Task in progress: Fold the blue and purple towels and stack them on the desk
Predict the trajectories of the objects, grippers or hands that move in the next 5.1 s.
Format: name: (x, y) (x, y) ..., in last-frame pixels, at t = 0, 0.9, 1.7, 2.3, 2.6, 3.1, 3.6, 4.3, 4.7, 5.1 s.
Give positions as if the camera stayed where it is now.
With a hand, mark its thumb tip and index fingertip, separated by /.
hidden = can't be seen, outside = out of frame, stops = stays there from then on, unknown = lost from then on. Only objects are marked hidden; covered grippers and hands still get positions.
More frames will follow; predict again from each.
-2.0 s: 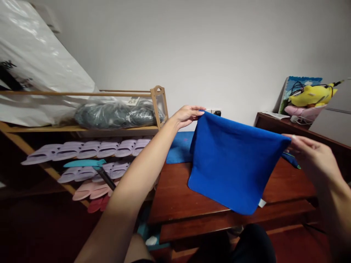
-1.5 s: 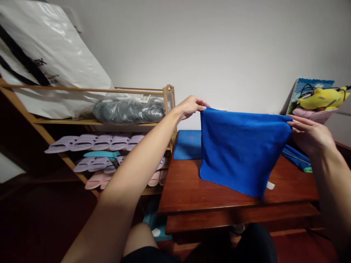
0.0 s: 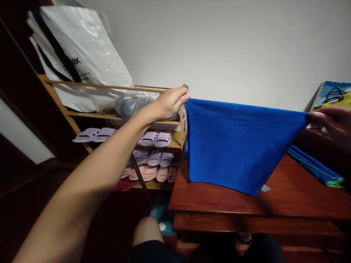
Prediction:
blue towel with white tag: (236, 145) (219, 179) (216, 184) (216, 182) (217, 181) stops
left hand: (190, 98)/(187, 104) (193, 132)/(193, 133) (209, 153)/(209, 147) (205, 153)/(201, 146) (203, 156)/(200, 149) (205, 166)/(202, 156) (210, 186)/(208, 170) unknown
right hand: (310, 115)/(308, 114) (249, 142)/(254, 146) (210, 153)/(211, 147) (221, 154)/(223, 147) (223, 157)/(228, 149) (225, 165)/(228, 155) (223, 184)/(223, 167) (230, 202)/(230, 178) (226, 196)/(227, 173) (225, 184)/(227, 167)

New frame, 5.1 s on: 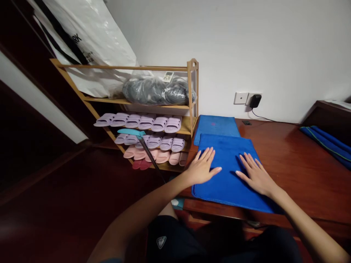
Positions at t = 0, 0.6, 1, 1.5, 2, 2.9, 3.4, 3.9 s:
blue towel with white tag: (230, 170) (230, 172) (231, 179) (231, 184) (230, 187) (235, 178) (231, 162) (228, 146)
left hand: (220, 171)/(215, 153) (210, 151)/(205, 141) (210, 156)/(205, 145) (208, 179)/(203, 162) (205, 153)/(204, 148) (189, 135)/(188, 135) (190, 97)/(188, 101) (191, 94)/(190, 98)
right hand: (237, 176)/(240, 157) (241, 154)/(245, 145) (243, 161)/(247, 150) (251, 187)/(253, 168) (253, 158)/(253, 155) (299, 156)/(292, 153) (289, 108)/(286, 111) (275, 102)/(272, 106)

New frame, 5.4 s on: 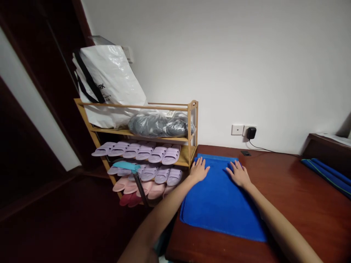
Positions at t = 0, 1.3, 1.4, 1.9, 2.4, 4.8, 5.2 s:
blue towel with white tag: (220, 196) (217, 168) stops
blue towel with green trim: (329, 177) (329, 177) (329, 177) (329, 177) (329, 177) hidden (307, 232)
right hand: (226, 169)/(231, 163) (222, 178)/(223, 168) (222, 178)/(223, 168) (255, 189)/(252, 178) outside unknown

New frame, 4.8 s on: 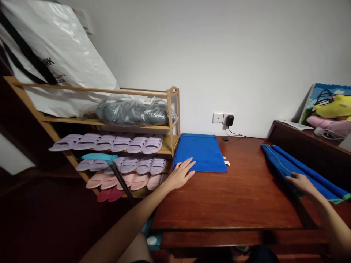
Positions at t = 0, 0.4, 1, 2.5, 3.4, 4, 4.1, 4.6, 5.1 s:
blue towel with green trim: hidden (260, 190) (233, 213) (232, 251) (218, 218) (208, 217) (206, 219) (205, 223) (211, 226)
left hand: (194, 172)/(197, 162) (194, 172)/(197, 163) (221, 222)/(227, 198) (191, 190)/(204, 184) (201, 186)/(203, 179) (208, 208)/(209, 189) (208, 207)/(209, 189) (207, 206)/(211, 192) (210, 205)/(218, 195)

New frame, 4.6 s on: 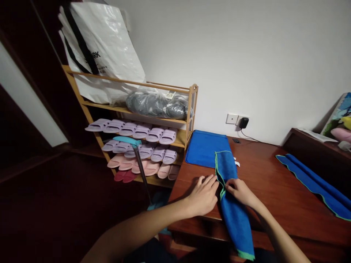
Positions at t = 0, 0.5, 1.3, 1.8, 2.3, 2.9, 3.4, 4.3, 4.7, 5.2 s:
blue towel with green trim: (232, 199) (232, 199) (250, 203) (249, 204) (245, 204) (242, 200) (236, 198) (233, 192) (229, 191) (238, 187)
left hand: (217, 197)/(222, 186) (220, 197)/(228, 189) (215, 202)/(227, 201) (195, 205)/(209, 206) (197, 181)/(203, 180) (200, 162)/(199, 163) (190, 161)/(188, 160) (191, 144)/(188, 149) (189, 144)/(187, 148) (193, 189)/(200, 174)
right hand: (226, 185)/(226, 191) (234, 187)/(232, 191) (283, 200)/(283, 204) (297, 205)/(304, 214) unknown

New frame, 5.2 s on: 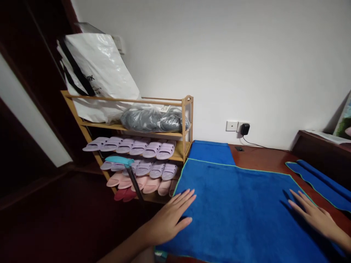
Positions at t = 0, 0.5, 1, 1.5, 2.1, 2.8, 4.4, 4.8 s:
blue towel with green trim: (244, 210) (249, 214) stops
left hand: (190, 217)/(198, 196) (186, 233)/(195, 210) (186, 234)/(194, 210) (186, 236)/(195, 211) (184, 236)/(194, 216) (178, 241)/(189, 218) (225, 180)/(222, 167) (195, 227)/(200, 201)

